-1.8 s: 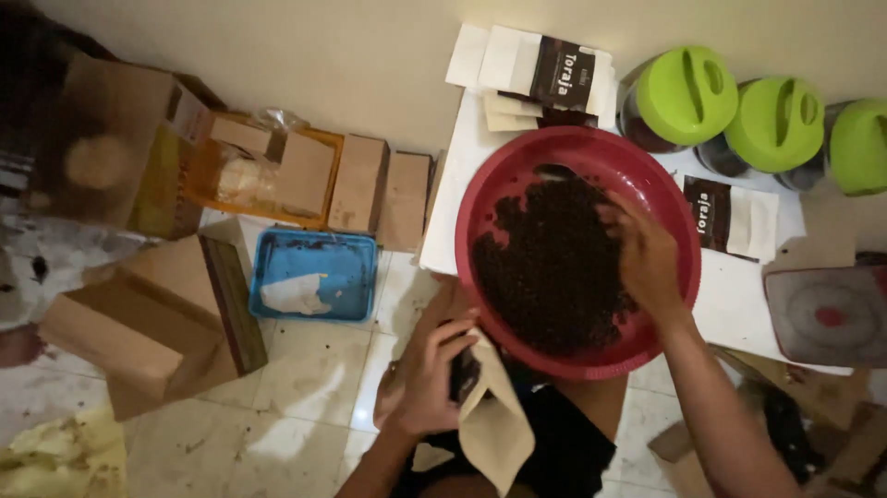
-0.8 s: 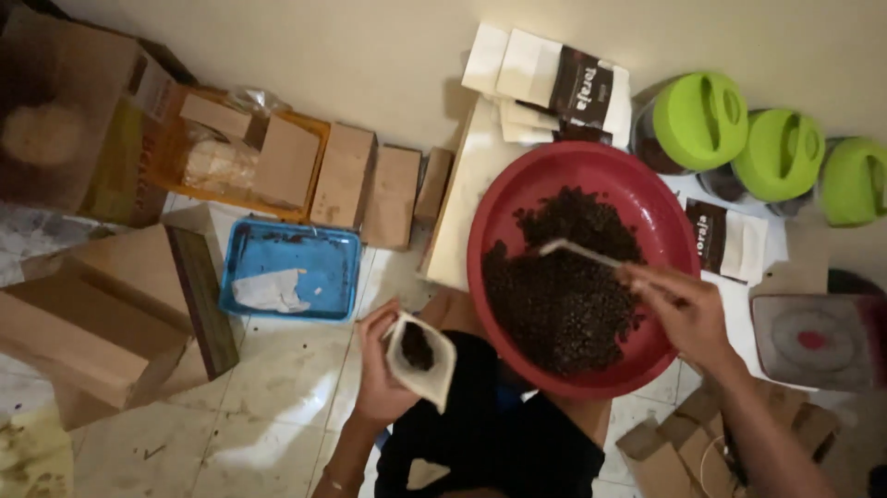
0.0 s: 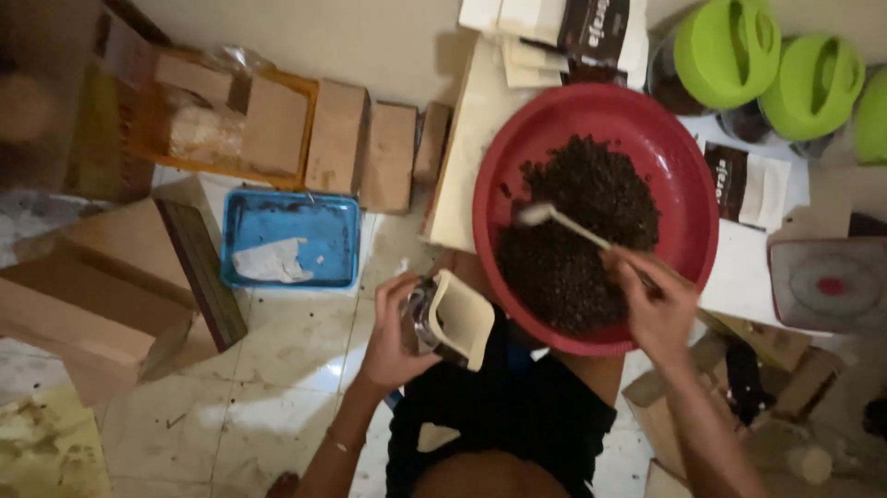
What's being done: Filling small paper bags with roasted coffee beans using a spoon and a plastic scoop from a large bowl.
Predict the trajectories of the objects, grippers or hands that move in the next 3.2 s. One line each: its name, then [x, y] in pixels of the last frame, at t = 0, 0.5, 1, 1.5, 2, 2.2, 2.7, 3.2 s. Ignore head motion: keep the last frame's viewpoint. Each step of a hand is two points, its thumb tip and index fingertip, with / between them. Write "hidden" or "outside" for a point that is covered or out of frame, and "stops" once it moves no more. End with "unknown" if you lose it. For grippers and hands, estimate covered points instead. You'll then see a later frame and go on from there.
white and brown Toraja coffee pouch: [448, 320] [437, 301] [465, 340] [483, 383] [535, 383] [521, 367] [434, 323] [509, 310]
long metal spoon: [579, 231] [567, 265] [585, 328] [638, 351] [687, 339] [740, 345] outside [800, 350]
left hand: [454, 347]/[420, 280] [451, 349]/[420, 290] [452, 371]/[422, 307] [477, 389]/[435, 336] [500, 392]/[460, 336] [494, 386]/[446, 333] [435, 355]/[419, 331] [500, 321]/[492, 295]
right hand: [619, 265]/[612, 250] [611, 310]/[604, 287] [573, 342]/[567, 321] [597, 336]/[591, 312] [659, 344]/[653, 317] [695, 357]/[692, 325] [770, 347]/[782, 313] [739, 343]/[744, 348]

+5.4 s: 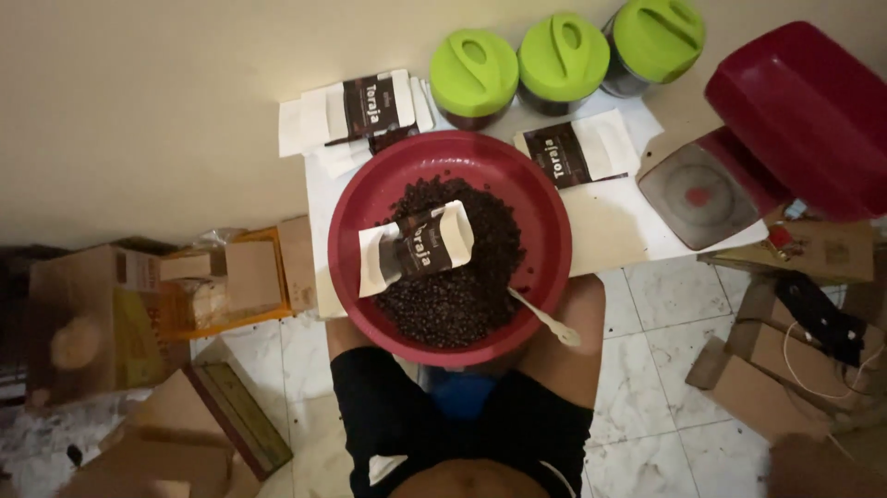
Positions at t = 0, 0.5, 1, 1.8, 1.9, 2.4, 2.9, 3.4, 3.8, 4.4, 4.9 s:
white and brown Toraja coffee pouch: [416, 248] [416, 248] [416, 248] [412, 267] [394, 295] [380, 303] [376, 290] [377, 285] stops
long metal spoon: [538, 313] [538, 313] [538, 313] [520, 305] [519, 300] [506, 279] [502, 293] [513, 307] [508, 302] [497, 287] [497, 289]

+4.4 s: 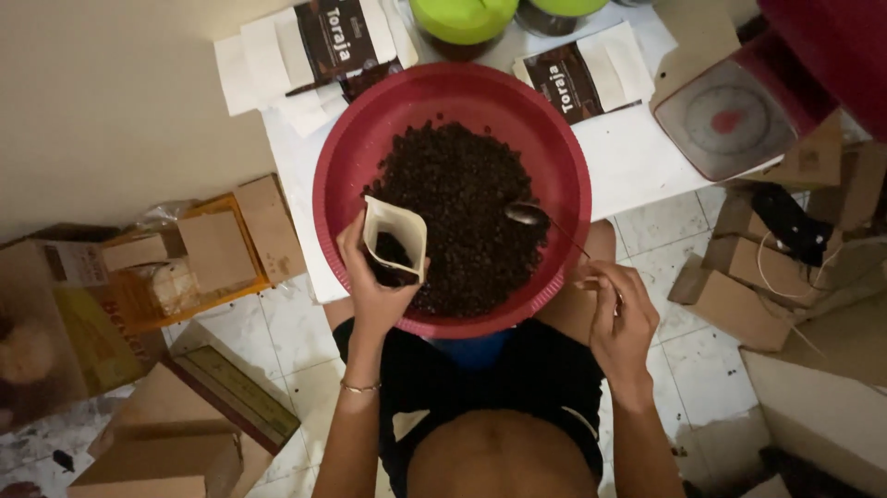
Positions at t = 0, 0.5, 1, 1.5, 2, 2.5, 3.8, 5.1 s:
white and brown Toraja coffee pouch: [394, 243] [393, 240] [400, 238] [406, 236] [364, 268] [379, 264] [381, 264] [370, 253]
long metal spoon: [565, 237] [554, 236] [563, 235] [437, 227] [498, 129] [435, 119] [520, 172] [493, 134]
left hand: [433, 261]/[363, 210] [432, 258]/[363, 207] [432, 266]/[370, 206] [435, 267]/[376, 205] [419, 270]/[347, 235] [421, 268]/[353, 228] [429, 272]/[365, 235] [415, 273]/[360, 244]
right hand: [608, 272]/[586, 260] [599, 263]/[585, 254] [629, 252]/[615, 242] [563, 274]/[552, 252] [568, 155]/[557, 141] [517, 144]/[501, 132] [585, 190]/[567, 176] [527, 149]/[507, 131]

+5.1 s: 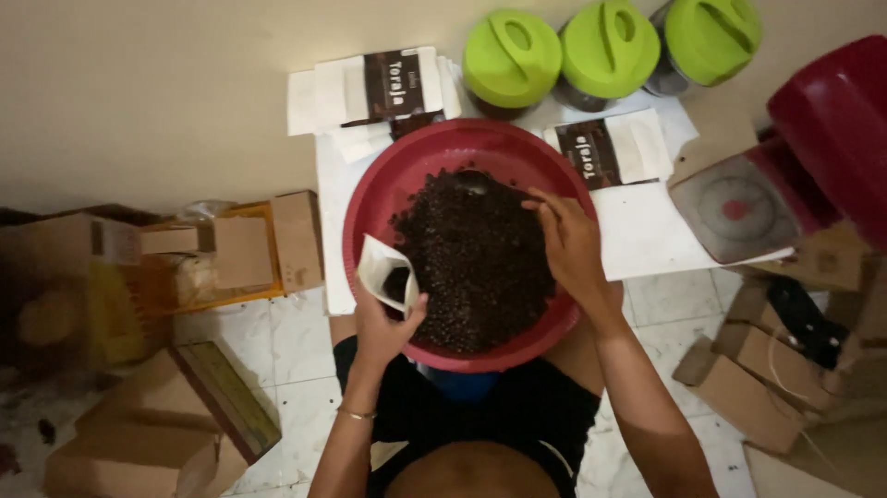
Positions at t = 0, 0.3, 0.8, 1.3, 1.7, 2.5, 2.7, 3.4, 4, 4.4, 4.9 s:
white and brown Toraja coffee pouch: [388, 278] [389, 285] [388, 283] [391, 285] [387, 284] [387, 273] [391, 267] [399, 259] [402, 269] [411, 264] [415, 262]
long metal spoon: [510, 191] [532, 212] [621, 266] [551, 203] [557, 267] [602, 228] [590, 235] [583, 232] [583, 231] [581, 227] [572, 218]
left hand: [425, 304]/[380, 270] [427, 307]/[397, 278] [424, 303]/[385, 268] [428, 303]/[386, 264] [425, 305]/[382, 268] [422, 298]/[395, 265] [423, 292]/[376, 254] [425, 294]/[379, 254] [427, 298]/[384, 254] stops
right hand: [543, 209]/[528, 191] [566, 246]/[552, 223] [663, 327]/[660, 296] [560, 229]/[559, 209] [566, 302]/[566, 285] [613, 267]/[615, 245] [606, 273]/[607, 251] [614, 260]/[608, 249] [605, 271]/[598, 251] [611, 271]/[603, 258] [608, 259]/[600, 251]

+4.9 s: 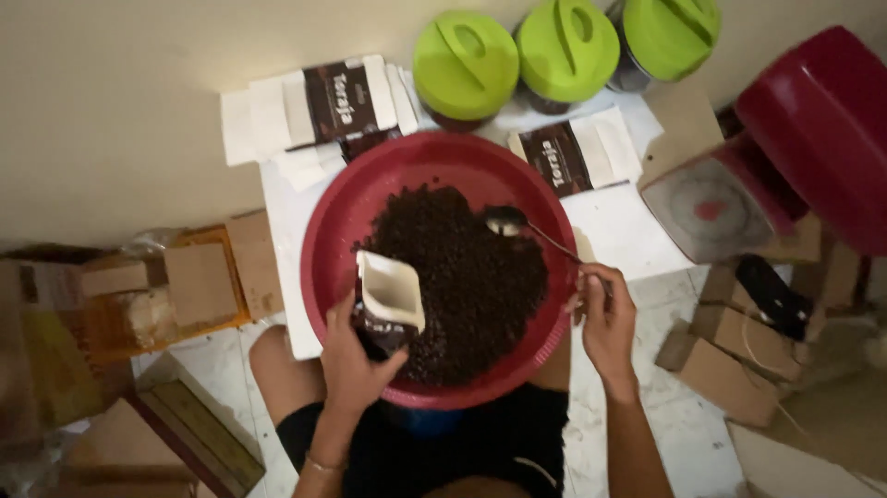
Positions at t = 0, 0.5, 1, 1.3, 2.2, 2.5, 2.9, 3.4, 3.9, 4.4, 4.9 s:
white and brown Toraja coffee pouch: [387, 303] [386, 312] [390, 309] [396, 305] [393, 303] [390, 309] [389, 311] [405, 307] [395, 299] [407, 290] [391, 320]
long metal spoon: [550, 241] [557, 246] [526, 226] [500, 229] [565, 249] [568, 243] [546, 245] [567, 283] [550, 263] [515, 257] [482, 185]
left hand: [405, 354]/[355, 295] [405, 359]/[351, 296] [410, 361]/[356, 297] [412, 359]/[359, 296] [408, 359]/[356, 295] [407, 358]/[354, 300] [408, 364]/[354, 300] [421, 358]/[374, 291] [408, 350]/[363, 295] [414, 344]/[374, 293] [399, 338]/[356, 297]
right hand: [592, 284]/[583, 274] [611, 287]/[592, 273] [579, 246]/[561, 233] [554, 245]/[537, 234] [613, 285]/[604, 263] [623, 285]/[616, 261] [591, 279]/[581, 260] [624, 316]/[608, 296] [599, 308]/[587, 282] [589, 304]/[566, 280] [531, 211]/[510, 190]

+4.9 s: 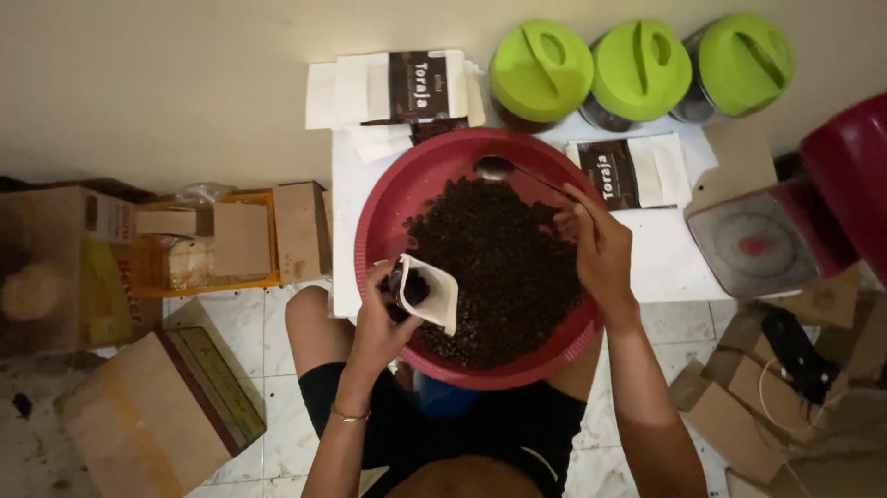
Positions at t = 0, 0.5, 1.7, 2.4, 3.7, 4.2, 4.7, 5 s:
white and brown Toraja coffee pouch: [421, 293] [414, 293] [415, 293] [433, 275] [430, 273] [391, 298] [407, 259] [408, 257]
long metal spoon: [536, 178] [518, 169] [529, 181] [565, 192] [515, 256] [586, 267] [513, 267] [550, 278]
left hand: [426, 312]/[394, 265] [423, 313]/[387, 265] [426, 310]/[392, 266] [421, 314]/[398, 257] [422, 312]/[397, 255] [426, 304]/[398, 265] [424, 307]/[380, 252] [424, 304]/[384, 256]
right hand: [579, 210]/[562, 187] [559, 175]/[543, 167] [570, 179]/[554, 179] [632, 187]/[616, 180] [587, 289]/[575, 267] [644, 300]/[632, 286] [550, 293]/[538, 284] [610, 310]/[595, 304]

